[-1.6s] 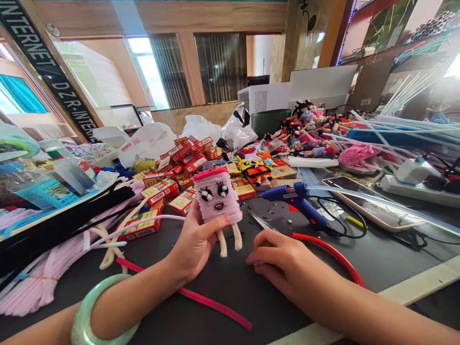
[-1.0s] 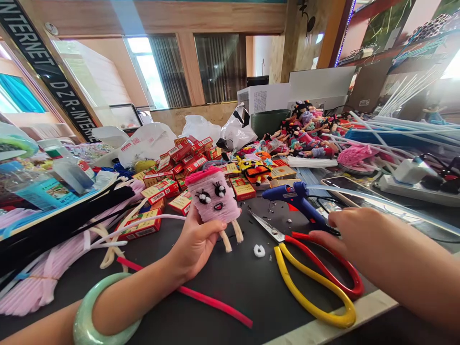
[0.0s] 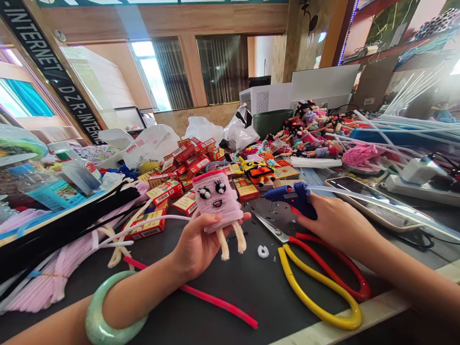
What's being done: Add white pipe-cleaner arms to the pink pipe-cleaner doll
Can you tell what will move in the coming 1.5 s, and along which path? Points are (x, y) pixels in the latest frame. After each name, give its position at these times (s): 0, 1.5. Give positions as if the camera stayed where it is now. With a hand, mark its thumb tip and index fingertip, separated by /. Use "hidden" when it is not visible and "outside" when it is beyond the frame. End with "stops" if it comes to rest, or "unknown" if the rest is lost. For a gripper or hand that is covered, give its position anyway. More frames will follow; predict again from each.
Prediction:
pink pipe-cleaner doll: (218, 200) (229, 203)
blue hot glue gun: (297, 196) (319, 180)
left hand: (224, 215)/(231, 189) (240, 224)/(227, 198)
right hand: (299, 211)/(303, 210) (297, 196)/(308, 212)

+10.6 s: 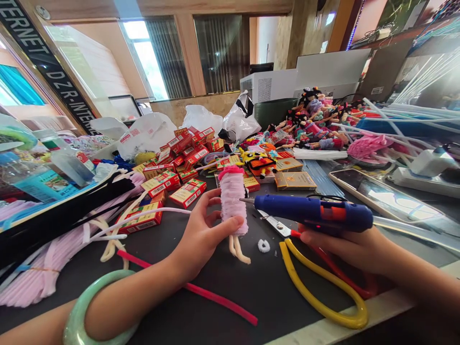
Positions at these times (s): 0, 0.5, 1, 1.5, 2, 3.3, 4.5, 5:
blue hot glue gun: hidden (321, 213) (322, 212) (319, 213) hidden (299, 192) (304, 188) (304, 188)
left hand: (245, 215)/(228, 193) (248, 219)/(230, 196) (246, 218)/(229, 195) (245, 217)/(228, 194) (246, 219)/(228, 194) (214, 203)/(236, 201) (208, 198)/(232, 197) (212, 198)/(233, 195)

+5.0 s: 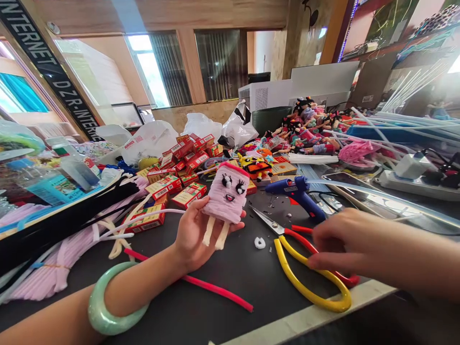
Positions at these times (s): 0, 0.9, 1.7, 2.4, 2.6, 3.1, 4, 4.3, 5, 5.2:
small white pipe-cleaner loop: (259, 242) hidden (237, 205) (237, 208) (236, 207) (237, 206) (238, 203) stops
left hand: (212, 198)/(231, 195) (234, 215)/(231, 193) (241, 217)/(227, 191) (241, 217)/(226, 198) (240, 217)/(225, 199) (239, 214)/(224, 198) stops
right hand: (300, 257)/(325, 268) (265, 234)/(264, 247) (245, 197)/(242, 205) (242, 199)/(241, 209) (241, 201)/(239, 208) (245, 201)/(234, 206) (244, 202)/(243, 210) (242, 204)/(242, 211) (245, 200)/(243, 206) (245, 199)/(244, 204)

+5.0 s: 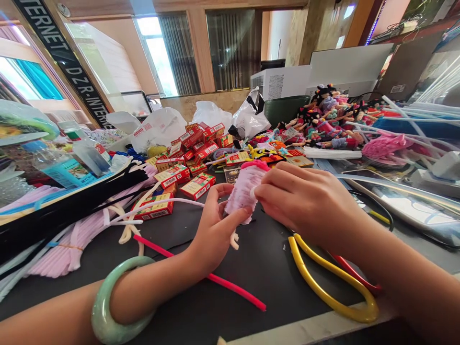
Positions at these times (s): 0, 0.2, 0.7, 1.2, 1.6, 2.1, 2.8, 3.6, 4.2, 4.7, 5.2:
right hand: (263, 193)/(260, 199) (264, 191)/(261, 197) (263, 194)/(263, 207) (263, 192)/(263, 203) (263, 192)/(265, 200) (271, 190)/(255, 191) (264, 194)/(264, 203) (262, 193)/(264, 199) (261, 197)/(264, 206) (259, 197)/(259, 205) (264, 198)/(265, 208)

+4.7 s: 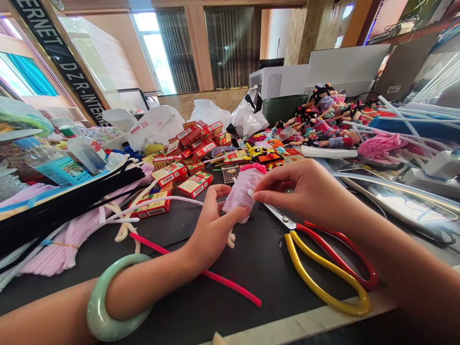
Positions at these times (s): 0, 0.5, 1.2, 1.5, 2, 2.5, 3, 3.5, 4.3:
right hand: (255, 195)/(255, 202) (260, 196)/(261, 205) (265, 193)/(265, 203) (261, 195)/(258, 203) (263, 196)/(252, 188) (260, 198)/(249, 193) (260, 195)/(249, 196) (259, 199)/(250, 195) (264, 177)/(267, 185)

